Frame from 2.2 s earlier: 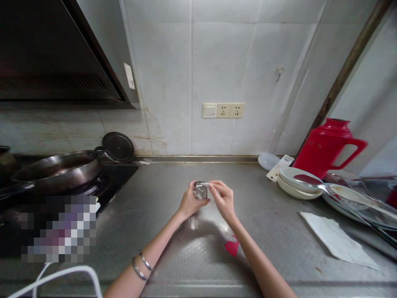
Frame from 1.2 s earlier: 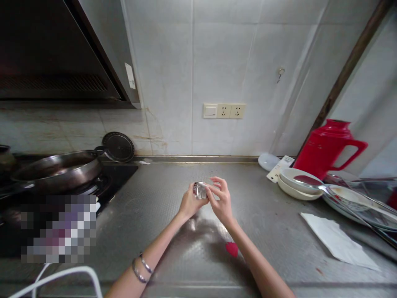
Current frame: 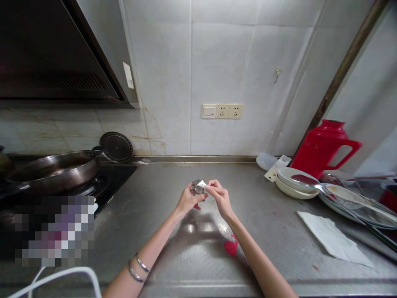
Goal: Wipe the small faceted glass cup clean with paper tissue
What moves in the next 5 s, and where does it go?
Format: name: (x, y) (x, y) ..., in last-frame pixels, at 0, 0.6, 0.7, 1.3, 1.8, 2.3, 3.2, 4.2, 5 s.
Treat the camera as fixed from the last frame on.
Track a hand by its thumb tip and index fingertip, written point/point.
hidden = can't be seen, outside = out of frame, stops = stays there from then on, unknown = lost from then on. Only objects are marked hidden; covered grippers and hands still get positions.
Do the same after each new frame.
small faceted glass cup: (198, 188) (200, 190) (199, 189) (203, 194) (201, 194) (198, 193) (197, 190) stops
left hand: (208, 194)/(201, 187) (210, 199)/(202, 186) (210, 198)/(202, 185) (209, 210)/(200, 177) (207, 208)/(202, 183) (206, 204)/(200, 183) (206, 202)/(198, 182) (209, 198)/(202, 184) (209, 197)/(200, 186)
right hand: (207, 188)/(207, 198) (208, 184)/(203, 182) (204, 187)/(200, 181) (208, 183)/(202, 184) (208, 184)/(202, 183) (202, 192)/(196, 187) (202, 195)/(194, 190) (209, 188)/(208, 198) (204, 190)/(205, 201)

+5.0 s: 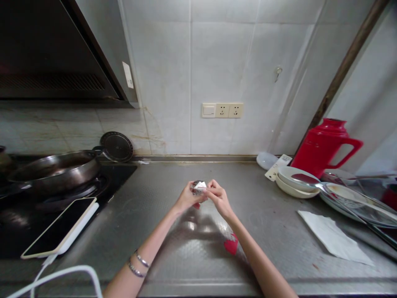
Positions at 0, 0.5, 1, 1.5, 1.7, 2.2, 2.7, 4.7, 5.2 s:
small folded white tissue: (201, 185) (205, 183) (205, 180) (206, 182) (209, 182) (200, 185) (207, 183) (208, 183) (200, 185)
left hand: (209, 197)/(199, 185) (206, 194)/(199, 185) (203, 198)/(201, 182) (208, 207)/(201, 183) (209, 206)/(201, 183) (207, 204)/(200, 183) (209, 200)/(198, 182) (209, 199)/(196, 180) (194, 183)/(203, 187)
right hand: (204, 190)/(204, 200) (209, 185)/(204, 187) (199, 197)/(200, 180) (204, 185)/(201, 184) (206, 185)/(201, 185) (201, 191)/(194, 188) (208, 186)/(202, 187) (208, 184)/(202, 188) (202, 190)/(196, 188)

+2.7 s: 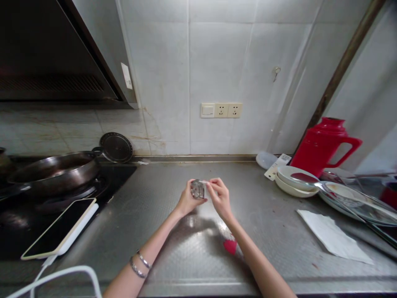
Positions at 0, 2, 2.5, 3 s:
small folded white tissue: (205, 183) (207, 183) (198, 185) (198, 194)
left hand: (208, 200)/(197, 182) (208, 199)/(195, 180) (193, 183)/(202, 187) unknown
right hand: (207, 186)/(200, 187) (207, 184)/(201, 188) (201, 190)/(195, 188) (199, 204)/(191, 200)

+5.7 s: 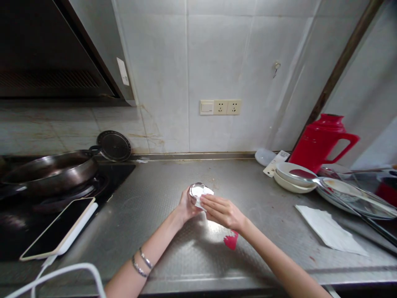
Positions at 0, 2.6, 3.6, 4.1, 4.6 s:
small folded white tissue: (204, 196) (205, 197) (199, 187) (194, 194) (199, 193)
left hand: (198, 187)/(204, 192) (194, 184)/(205, 190) (193, 182)/(200, 195) (188, 183)/(193, 191) (191, 184)/(198, 190)
right hand: (207, 214)/(200, 207) (211, 210)/(202, 202) (203, 194)/(197, 186) (194, 209)/(188, 200) (201, 208)/(194, 199)

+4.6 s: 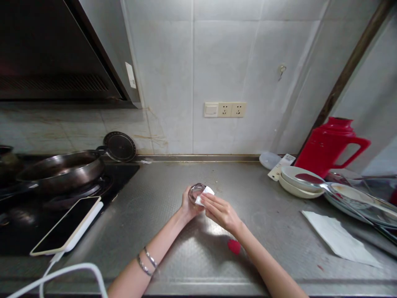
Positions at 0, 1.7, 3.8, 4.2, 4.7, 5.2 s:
small faceted glass cup: (197, 195) (200, 201) hidden (202, 201) (202, 200) (199, 195)
small folded white tissue: (205, 195) (205, 194) (212, 191) (206, 191) (206, 197) (201, 200)
right hand: (206, 210)/(200, 201) (204, 204)/(198, 203) (213, 197)/(207, 194) (207, 200)/(200, 196) (207, 202)/(201, 201) (200, 208)/(193, 206)

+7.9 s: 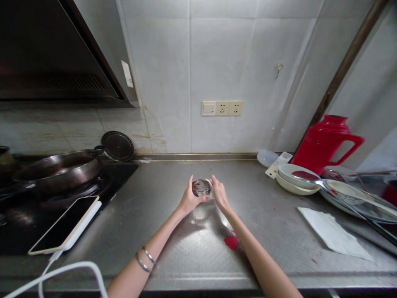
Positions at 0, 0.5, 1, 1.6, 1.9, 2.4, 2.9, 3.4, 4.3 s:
left hand: (209, 197)/(193, 175) (214, 202)/(198, 177) (211, 198)/(201, 178) (208, 193)/(196, 180) (206, 190)/(195, 179) (206, 190)/(197, 179) (211, 197)/(203, 182) stops

